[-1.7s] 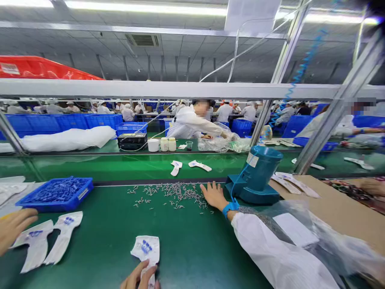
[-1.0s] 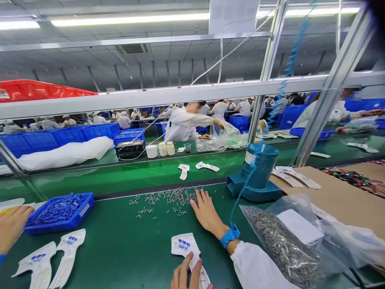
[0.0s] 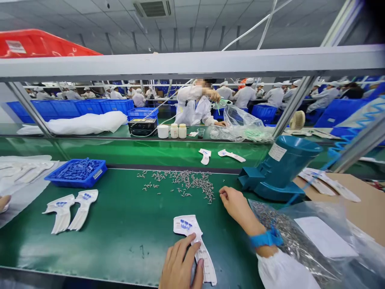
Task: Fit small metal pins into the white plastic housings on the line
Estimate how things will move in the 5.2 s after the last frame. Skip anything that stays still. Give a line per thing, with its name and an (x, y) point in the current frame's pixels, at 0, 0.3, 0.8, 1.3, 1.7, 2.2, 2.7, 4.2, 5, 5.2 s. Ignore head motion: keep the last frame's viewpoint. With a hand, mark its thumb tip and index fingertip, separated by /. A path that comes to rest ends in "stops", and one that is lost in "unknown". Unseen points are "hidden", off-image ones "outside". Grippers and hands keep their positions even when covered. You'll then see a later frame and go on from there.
white plastic housing: (194, 237) (192, 237) (189, 240) (189, 239) (188, 240) (190, 241) (188, 246) (187, 242) (194, 166) (215, 166)
left hand: (199, 260)/(201, 246) (200, 240)/(202, 234) (193, 234)/(198, 233) (210, 272)/(200, 236) (210, 272)/(200, 236) (206, 269)/(199, 236) (206, 271)/(199, 238) (207, 272)/(198, 237) (111, 228)/(105, 218) (108, 235)/(111, 227)
right hand: (223, 195)/(219, 195) (203, 218)/(200, 213) (195, 227)/(196, 231) (204, 248)/(206, 257) (204, 249)/(206, 255) (213, 207)/(211, 208) (224, 189)/(222, 189) (202, 248)/(204, 241) (197, 165)/(196, 168) (204, 162)/(205, 159)

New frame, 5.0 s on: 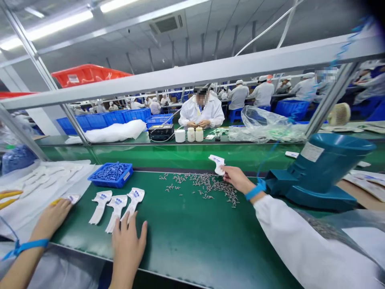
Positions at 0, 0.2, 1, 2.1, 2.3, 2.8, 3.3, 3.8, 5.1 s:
white plastic housing: (218, 165) (240, 165) stops
white plastic housing: (133, 203) (133, 203) (216, 221) (213, 221) (213, 219) (211, 220) (213, 219) (208, 213) (208, 217)
left hand: (143, 221)/(137, 212) (140, 227)/(141, 220) (229, 264)/(236, 248) (226, 248)/(217, 222) (228, 251)/(218, 222) (229, 252)/(218, 224) (226, 248)/(216, 223) (215, 239)/(216, 226) (231, 255)/(220, 226)
right hand: (218, 166)/(217, 169) (225, 163)/(226, 160) (239, 184)/(236, 185) (220, 227)/(221, 234) (221, 226)/(222, 233) (222, 229)/(220, 226) (236, 177)/(233, 174) (220, 210)/(217, 206) (223, 229)/(226, 236)

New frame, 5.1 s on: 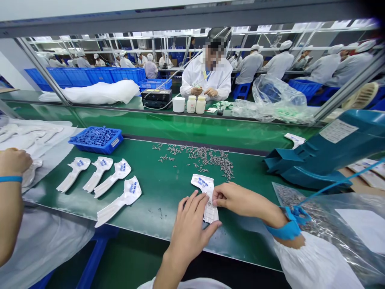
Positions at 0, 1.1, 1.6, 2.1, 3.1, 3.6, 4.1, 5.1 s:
white plastic housing: (208, 195) (226, 135) (270, 139) stops
white plastic housing: (122, 201) (112, 207) (145, 203) (211, 206) (221, 210) (219, 208) (220, 207) (214, 206)
left hand: (218, 224)/(212, 198) (146, 200)/(142, 187) (149, 215)/(151, 206) (215, 229)/(217, 207) (223, 223)/(221, 210) (227, 233)/(220, 204) stops
right hand: (214, 202)/(216, 208) (212, 143)/(210, 148) (226, 153)/(227, 150) (228, 153)/(229, 152) (221, 208)/(221, 216) (220, 211)/(221, 215) (227, 169)/(223, 168) (221, 208)/(219, 205)

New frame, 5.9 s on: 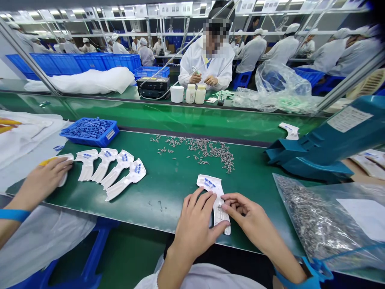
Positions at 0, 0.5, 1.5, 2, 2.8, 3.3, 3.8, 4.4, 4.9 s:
white plastic housing: (217, 201) (222, 199) (254, 109) (306, 108) stops
white plastic housing: (128, 178) (128, 178) (128, 177) (157, 185) (215, 204) (216, 205) (220, 213) stops
white plastic housing: (119, 168) (119, 168) (119, 168) (142, 174) (175, 178) stops
small metal pin: hidden hidden hidden hidden hidden (239, 180) (233, 182) (228, 188) (227, 188)
left hand: (227, 224)/(218, 197) (225, 221)/(218, 194) (126, 187)/(120, 177) (152, 196)/(150, 185) (213, 218)/(224, 216) (212, 215)/(224, 214) (226, 198)/(231, 192) (226, 193)/(229, 193) (224, 192)/(228, 193)
right hand: (222, 205)/(221, 201) (224, 198)/(222, 195) (227, 113)/(228, 111) (232, 173)/(224, 167) (238, 175)/(238, 177) (243, 182)/(240, 182) (236, 181)/(234, 184) (231, 187)/(228, 191) (230, 189)/(227, 191)

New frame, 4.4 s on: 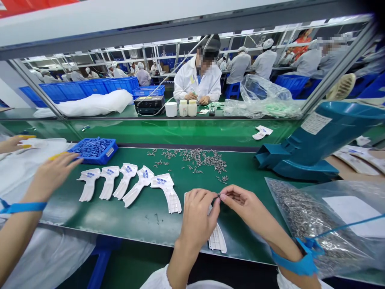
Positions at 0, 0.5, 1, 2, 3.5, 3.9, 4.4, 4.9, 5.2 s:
small metal pin: (218, 195) (217, 195) (214, 194) (212, 192) (222, 197) (222, 195) (225, 200) stops
left hand: (217, 200)/(221, 200) (214, 200)/(219, 200) (210, 197)/(214, 199) (209, 193)/(212, 203) (219, 199)/(226, 198) (221, 195)/(223, 199) (226, 201)/(226, 199) (218, 200)/(222, 204) (219, 202)/(224, 206)
right hand: (220, 194)/(220, 198) (219, 196)/(218, 198) (215, 195)/(211, 196) (217, 195)/(214, 198) (223, 197)/(223, 202) (225, 197)/(224, 202) (226, 201)/(227, 207) (229, 204)/(225, 207) (230, 205)/(223, 206)

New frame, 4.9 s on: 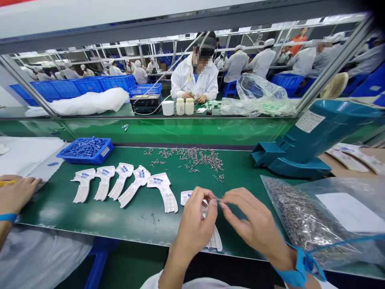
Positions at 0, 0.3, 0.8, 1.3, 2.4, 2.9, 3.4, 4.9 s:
small metal pin: (218, 200) (220, 199) (215, 190) (218, 201) (215, 205) (210, 191) hidden (205, 220)
left hand: (213, 199)/(217, 203) (215, 202)/(219, 205) (210, 191)/(213, 199) (212, 204)/(220, 203) (210, 208)/(214, 209) (207, 189)/(210, 192) (202, 206)/(209, 206) (204, 225)/(206, 224)
right hand: (224, 203)/(220, 206) (225, 204)/(218, 205) (219, 195)/(214, 196) (214, 201)/(216, 208) (217, 208)/(217, 214) (216, 194)/(215, 203) (341, 96)/(356, 105) (205, 217)/(208, 224)

